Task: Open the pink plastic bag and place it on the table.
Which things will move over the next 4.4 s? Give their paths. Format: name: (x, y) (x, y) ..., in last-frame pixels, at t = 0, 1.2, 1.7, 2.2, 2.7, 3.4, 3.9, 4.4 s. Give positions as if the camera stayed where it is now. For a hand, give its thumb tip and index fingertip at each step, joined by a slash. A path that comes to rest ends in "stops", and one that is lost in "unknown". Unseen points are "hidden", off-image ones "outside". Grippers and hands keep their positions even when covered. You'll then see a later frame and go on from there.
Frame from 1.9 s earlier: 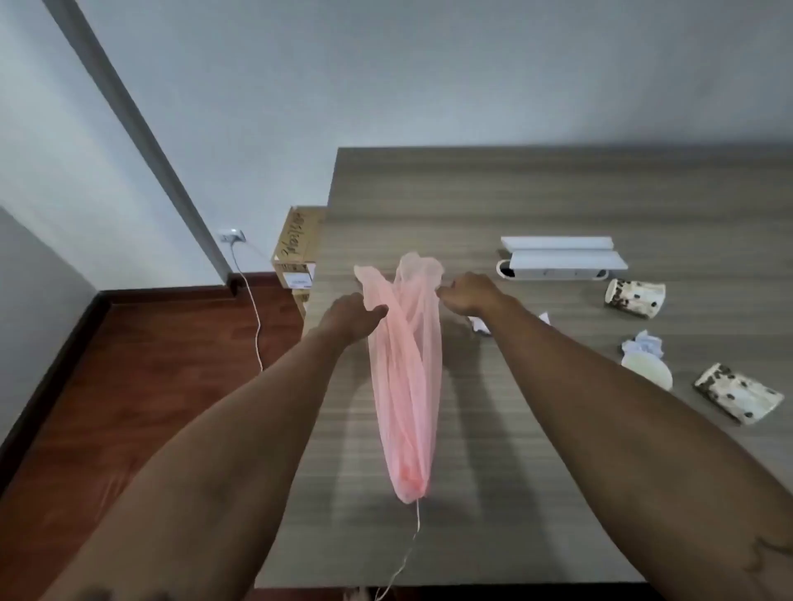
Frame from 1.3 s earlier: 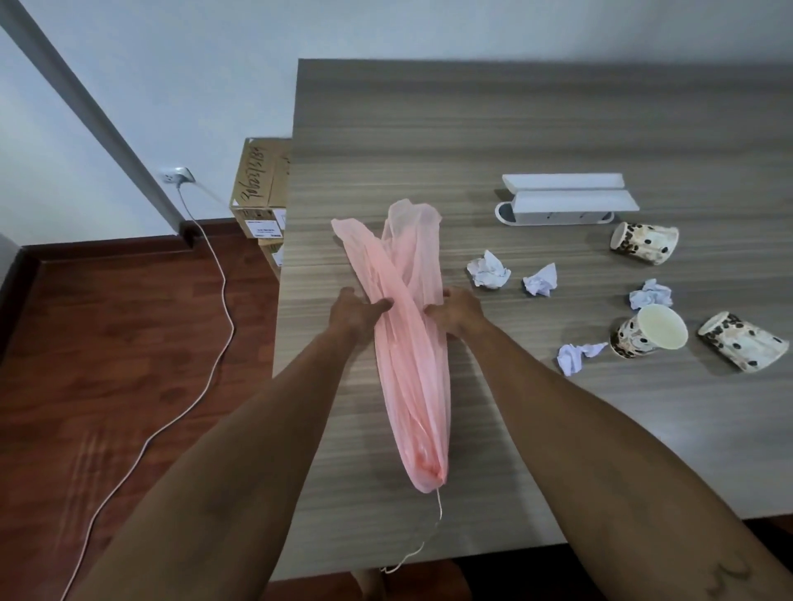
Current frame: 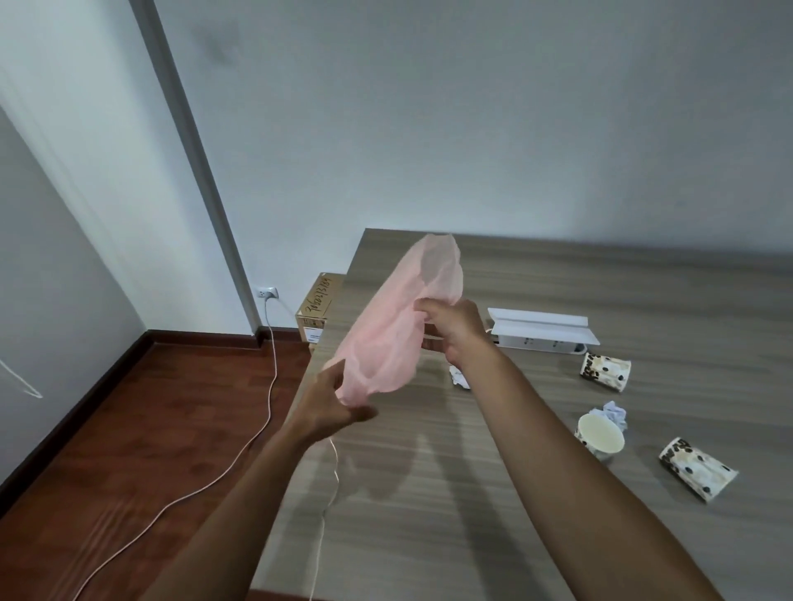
pink plastic bag: (390, 328) (384, 357) (382, 354) (383, 385) (365, 380) (370, 388) (367, 393) (364, 399)
left hand: (376, 415)/(370, 374) (329, 273)/(322, 306) (323, 307)/(329, 308) (369, 333)/(299, 317) (282, 332)/(296, 330) unknown
right hand: (415, 312)/(416, 307) (411, 307)/(413, 302) (413, 293)/(415, 289) (397, 293)/(405, 297) (417, 294)/(422, 295) (460, 313)/(454, 309) unknown

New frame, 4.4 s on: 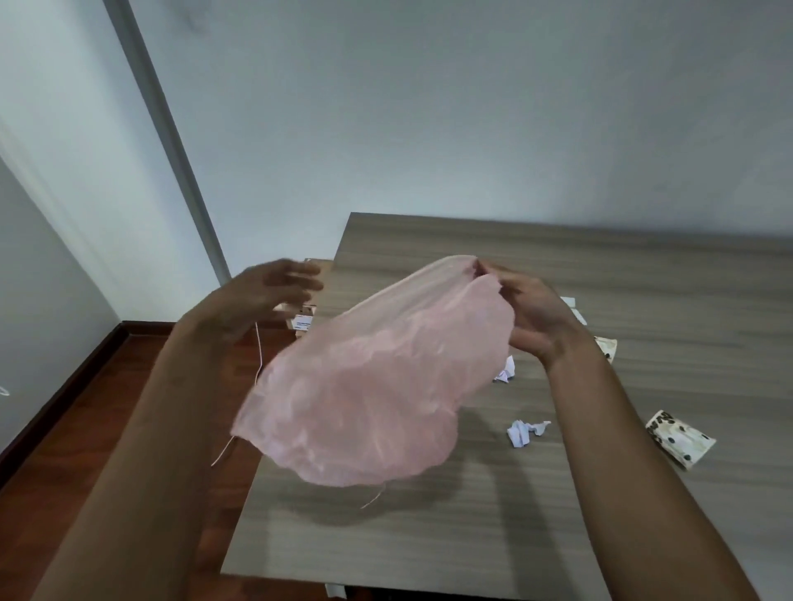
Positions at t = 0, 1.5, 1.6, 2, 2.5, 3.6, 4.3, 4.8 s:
pink plastic bag: (378, 384) (420, 390) (415, 402) (410, 428) (404, 402) (368, 392) (362, 393) (389, 407)
left hand: (317, 294)/(326, 274) (348, 309)/(341, 310) (345, 296)/(340, 294) (417, 286)/(414, 308) (342, 273)/(343, 276) (324, 271)/(325, 278) (304, 278)/(313, 289) (336, 294)/(330, 296)

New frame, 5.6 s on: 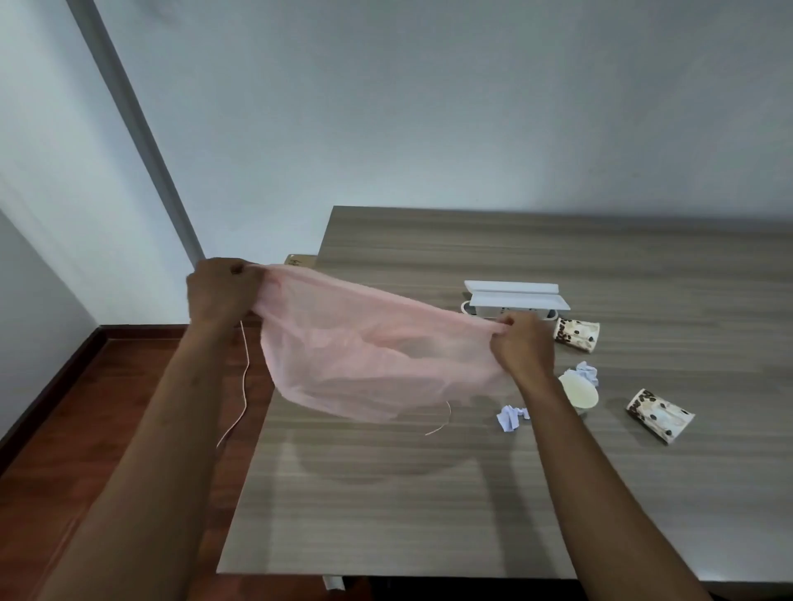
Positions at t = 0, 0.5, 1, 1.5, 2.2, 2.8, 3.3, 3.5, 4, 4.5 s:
pink plastic bag: (378, 347) (382, 337) (384, 396) (367, 363) (341, 358) (354, 386) (375, 424) (370, 420) (376, 409) (373, 429)
left hand: (252, 272)/(263, 279) (312, 327)/(289, 279) (386, 390)/(373, 344) (351, 350)/(337, 310) (301, 379)/(294, 295) (311, 411)/(337, 344) (367, 398)/(368, 342) (381, 373)/(373, 310) (288, 465)/(333, 414) (376, 358)/(378, 319)
right hand: (506, 337)/(492, 327) (484, 315)/(476, 319) (485, 331)/(469, 328) (382, 389)/(386, 366) (367, 374)/(357, 328) (415, 372)/(403, 359) (387, 462)/(359, 429) (383, 526)/(354, 483) (427, 424)/(433, 381) (390, 486)/(378, 443)

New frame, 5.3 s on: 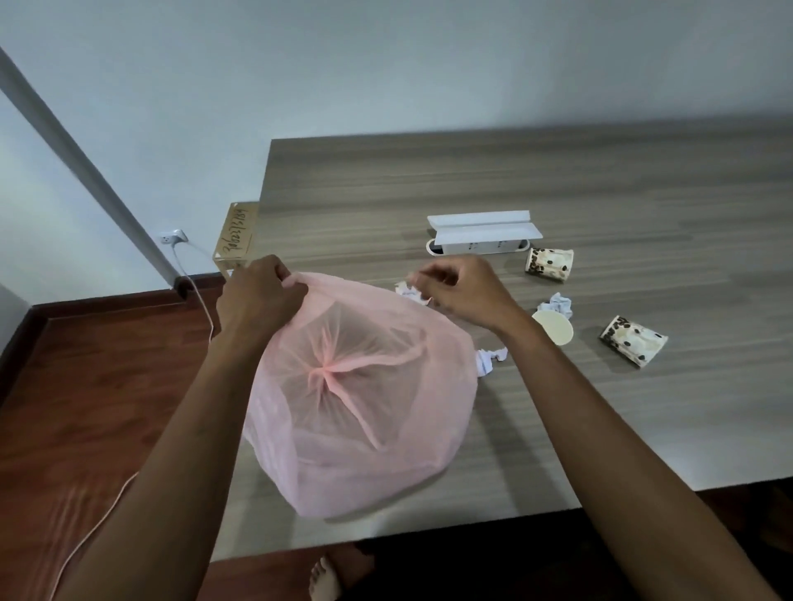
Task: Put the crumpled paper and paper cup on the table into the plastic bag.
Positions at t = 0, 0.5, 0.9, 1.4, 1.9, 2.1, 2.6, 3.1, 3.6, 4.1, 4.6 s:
pink plastic bag: (357, 387) (387, 398) (406, 405) (400, 398) (351, 346) (338, 345) (343, 342) (376, 361) (455, 376) (435, 351) (403, 348)
crumpled white paper: (488, 361) (484, 361) (482, 368) (393, 383) (324, 385) stops
crumpled white paper: (410, 292) (410, 292) (410, 292) (410, 292) (410, 292) (410, 292) (406, 291) (462, 274) (454, 354) (469, 376) (469, 376)
left hand: (294, 283)/(290, 281) (286, 328)/(276, 324) (335, 330)/(321, 323) (346, 292)/(340, 292) (266, 260)/(260, 258) (282, 261)/(276, 257) (311, 271)/(308, 269) (342, 278)/(339, 280) (410, 268)/(409, 267) (350, 262)/(343, 258) (338, 254)/(336, 251)
right hand: (411, 277)/(412, 284) (481, 375)/(475, 353) (483, 374)/(487, 373) (396, 364)/(406, 371) (440, 273)/(441, 287) (432, 303)/(431, 300) (408, 298)/(414, 310) (457, 275)/(472, 257) (442, 346)/(452, 346) (451, 282)/(438, 283) (455, 305)/(454, 292)

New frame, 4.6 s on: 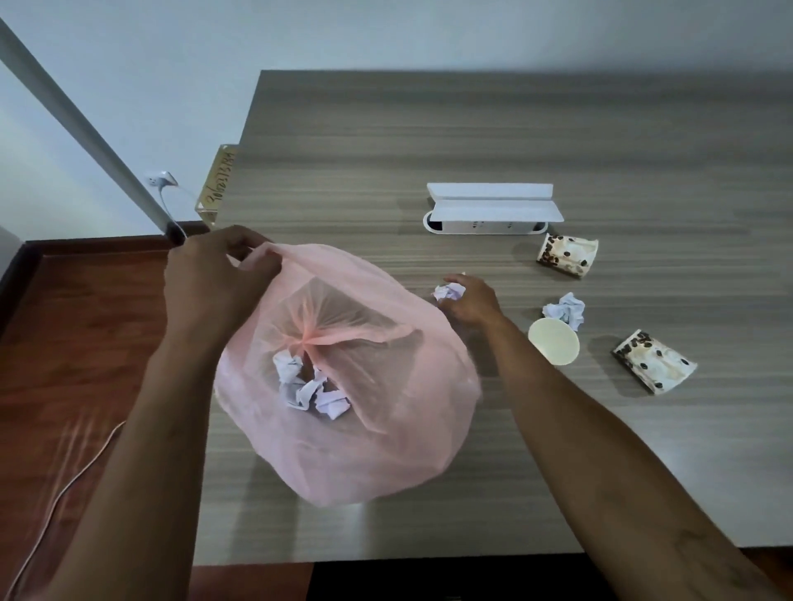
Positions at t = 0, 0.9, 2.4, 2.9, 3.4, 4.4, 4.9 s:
pink plastic bag: (349, 369) (376, 402) (507, 391) (517, 394) (542, 403) (534, 402) (531, 401)
crumpled white paper: (449, 291) (376, 337) (456, 357) stops
patterned paper cup: (554, 342) (554, 342) (564, 353) (581, 422) (484, 399) stops
patterned paper cup: (654, 362) (654, 362) (654, 362) (654, 362) (654, 362) (638, 335) (489, 376)
left hand: (270, 246)/(271, 239) (312, 274)/(316, 270) (406, 341)/(400, 338) (445, 326)/(445, 324) (487, 324)/(489, 320) (476, 319)/(470, 316) (477, 314)/(476, 309)
right hand: (439, 301)/(442, 283) (370, 365)/(372, 345) (550, 382)/(548, 346) (577, 400)/(579, 389) (580, 349)/(572, 351) (704, 335)/(707, 321) (571, 339)/(564, 345)

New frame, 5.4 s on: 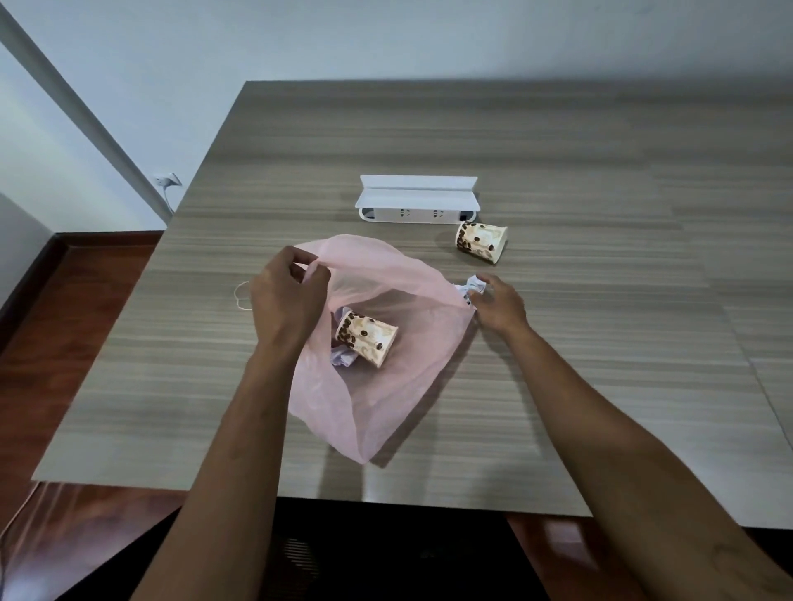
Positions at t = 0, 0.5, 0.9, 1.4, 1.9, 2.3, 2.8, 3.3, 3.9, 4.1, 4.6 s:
pink plastic bag: (372, 341) (367, 339) (369, 342) (374, 334) (374, 325) (376, 313) (375, 317) (360, 333) (348, 351) (336, 354) (268, 359)
crumpled white paper: (472, 289) (477, 307) (479, 285) (339, 296) (341, 283) (341, 283) (341, 283) (341, 283) (341, 283) (341, 283) hidden
patterned paper cup: (482, 240) (482, 240) (482, 240) (482, 240) (482, 240) (475, 236) (466, 250) (362, 325) (304, 300) hidden hidden
left hand: (316, 266)/(318, 264) (304, 272)/(307, 270) (304, 273)/(306, 273) (305, 250)/(310, 242) (344, 242)/(348, 237) (355, 231)/(359, 230) (327, 237)/(334, 233) (275, 253)/(277, 247) (295, 278)/(273, 256) (302, 288)/(279, 264) (244, 354)/(234, 326)
right hand: (470, 294)/(475, 279) (473, 314)/(473, 304) (479, 288)/(489, 284) (341, 324)/(352, 278) (454, 247)/(455, 241) (474, 254)/(482, 224) (464, 254)/(481, 236) (378, 310)/(399, 301) (353, 319)/(351, 317) (353, 332)/(347, 333) (351, 387)/(356, 392)

